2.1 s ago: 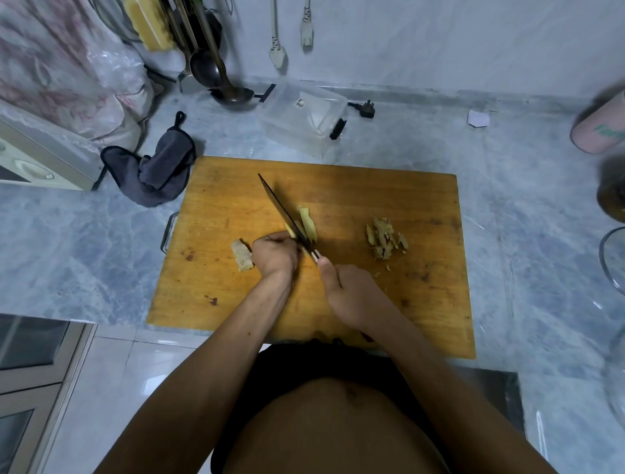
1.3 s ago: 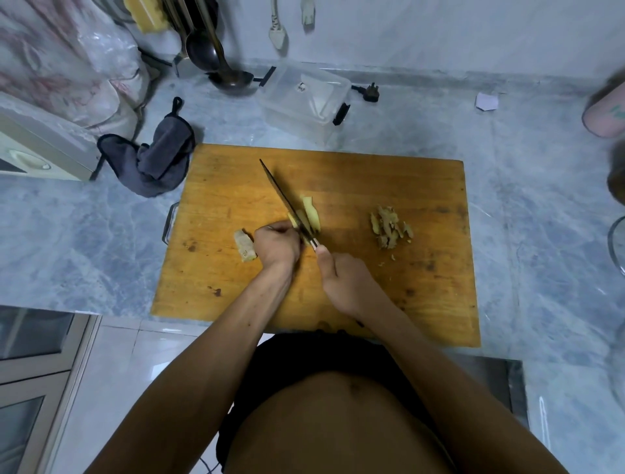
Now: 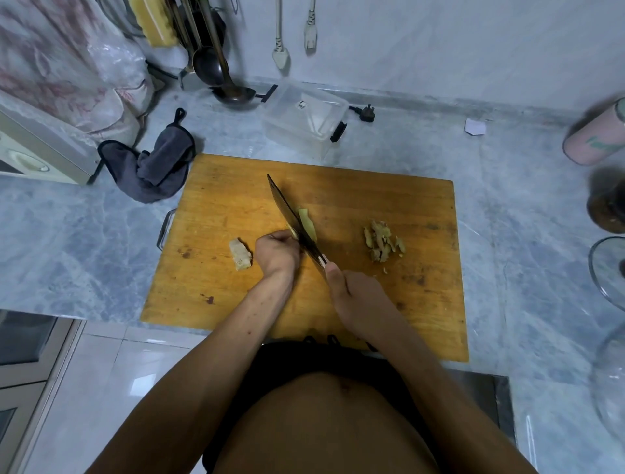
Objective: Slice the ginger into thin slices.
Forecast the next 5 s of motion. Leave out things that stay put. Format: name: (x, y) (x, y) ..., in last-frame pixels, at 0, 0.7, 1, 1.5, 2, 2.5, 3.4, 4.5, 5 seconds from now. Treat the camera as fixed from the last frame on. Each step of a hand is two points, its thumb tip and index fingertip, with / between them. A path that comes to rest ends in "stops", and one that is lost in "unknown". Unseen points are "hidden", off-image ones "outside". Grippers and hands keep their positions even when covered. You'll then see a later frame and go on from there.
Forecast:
kitchen cleaver: (302, 233) (307, 233) (299, 222) (299, 231) (295, 225) (301, 225) (321, 257) (382, 204) (365, 202)
left hand: (286, 242)/(295, 233) (290, 241)/(296, 232) (290, 243)/(298, 235) (291, 242)/(297, 234) (291, 245)/(299, 236) (286, 242)/(294, 238) (298, 228)/(299, 216) (323, 229)/(333, 222) (293, 217)/(302, 209)
right hand: (328, 262)/(331, 300) (331, 262)/(339, 303) (320, 250)/(327, 290) (324, 260)/(331, 298) (317, 251)/(323, 288) (322, 240)/(325, 278) (339, 288)/(362, 278) (390, 243)/(408, 272) (376, 239)/(381, 260)

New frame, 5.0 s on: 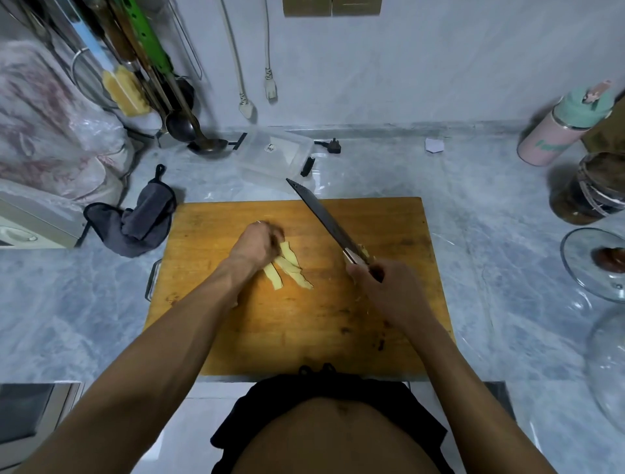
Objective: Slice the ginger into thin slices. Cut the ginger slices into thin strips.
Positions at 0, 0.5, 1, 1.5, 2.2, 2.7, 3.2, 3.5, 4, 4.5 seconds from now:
kitchen cleaver: (335, 230) (347, 232) (369, 237) (329, 245) (285, 260) (286, 274) (299, 271) (302, 265) (311, 264) (300, 265)
long yellow ginger slices: (285, 267) (286, 270) (278, 266) (287, 266) (228, 255) stops
short ginger chunk: (226, 294) (226, 294) (226, 294) (226, 294) (228, 293) (248, 291) (290, 274) stops
left hand: (274, 251)/(282, 243) (268, 235)/(272, 231) (316, 266)/(330, 262) (291, 294)/(311, 282) (219, 282)/(223, 273) (249, 296)/(239, 283) (284, 284)/(287, 274) (293, 288)/(289, 269) (299, 285)/(294, 272) (300, 281)/(296, 274)
right hand: (349, 263)/(359, 283) (362, 265)/(373, 291) (381, 269)/(398, 302) (352, 274)/(369, 308) (310, 288)/(331, 319) (311, 297)/(327, 332) (324, 295)/(339, 326) (327, 283)/(339, 318) (333, 271)/(342, 311) (327, 279)/(341, 317)

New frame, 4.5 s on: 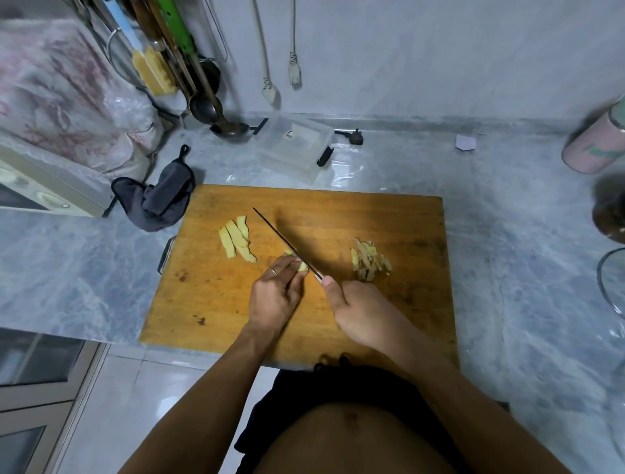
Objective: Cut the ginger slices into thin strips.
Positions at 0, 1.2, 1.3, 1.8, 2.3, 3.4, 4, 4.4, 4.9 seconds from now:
right hand: (323, 272)/(334, 312) (314, 264)/(328, 300) (316, 263)/(331, 303) (329, 262)/(345, 308) (323, 271)/(338, 314) (317, 265)/(333, 311) (312, 269)/(322, 309) (319, 265)/(329, 310) (317, 265)/(332, 311)

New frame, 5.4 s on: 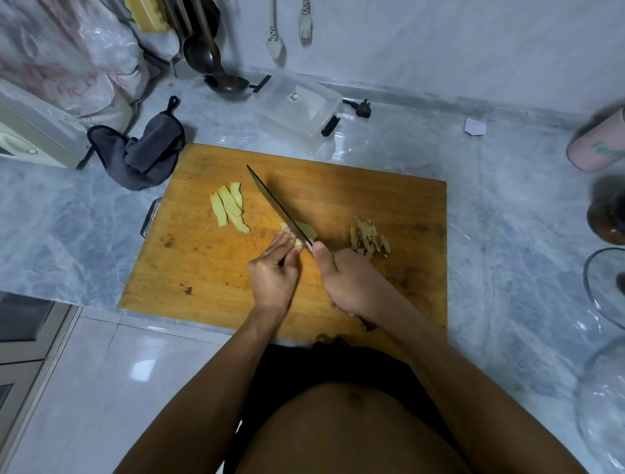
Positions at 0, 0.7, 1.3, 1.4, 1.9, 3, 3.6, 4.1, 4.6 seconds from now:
right hand: (312, 239)/(327, 289) (308, 238)/(318, 280) (321, 237)/(330, 286) (323, 240)/(331, 290) (324, 246)/(334, 293) (310, 240)/(320, 281) (318, 238)/(328, 288) (319, 247)/(330, 292) (314, 246)/(324, 295)

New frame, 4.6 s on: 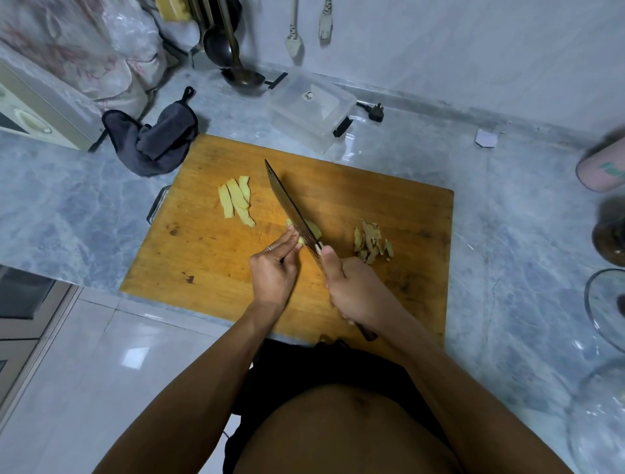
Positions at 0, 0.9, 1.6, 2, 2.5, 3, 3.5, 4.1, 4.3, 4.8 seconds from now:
right hand: (320, 244)/(326, 293) (322, 234)/(326, 281) (325, 246)/(330, 294) (323, 245)/(331, 293) (317, 239)/(323, 284) (315, 231)/(321, 282) (321, 234)/(324, 283) (320, 236)/(325, 284) (319, 236)/(322, 285) (316, 239)/(322, 289)

